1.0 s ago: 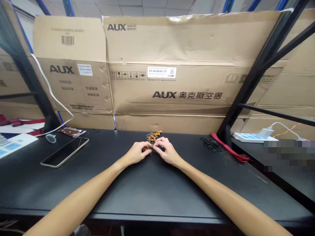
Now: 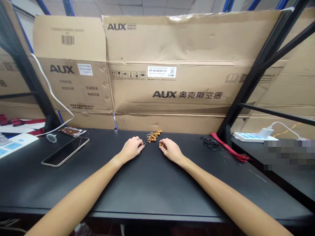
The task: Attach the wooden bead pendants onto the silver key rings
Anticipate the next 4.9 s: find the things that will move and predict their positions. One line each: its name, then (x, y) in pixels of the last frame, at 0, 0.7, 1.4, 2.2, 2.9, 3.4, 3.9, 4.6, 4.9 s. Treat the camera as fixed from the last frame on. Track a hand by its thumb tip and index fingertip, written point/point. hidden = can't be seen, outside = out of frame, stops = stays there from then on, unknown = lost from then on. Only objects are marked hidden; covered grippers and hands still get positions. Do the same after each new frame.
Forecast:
wooden bead pendant: (161, 144) (164, 143) (168, 141) stops
wooden bead pendant: (152, 140) (152, 142) (153, 149) (153, 150) (153, 148) (153, 147) (154, 149) stops
left hand: (144, 146)/(143, 147) (146, 145)/(145, 144) (151, 151)/(151, 152) stops
right hand: (161, 146)/(160, 144) (154, 146)/(151, 142) (155, 147)/(152, 146) (156, 148)/(152, 148) (158, 146)/(156, 146) (160, 144)/(157, 144) (156, 146)/(155, 146) (159, 144)/(156, 144) (155, 147)/(153, 146)

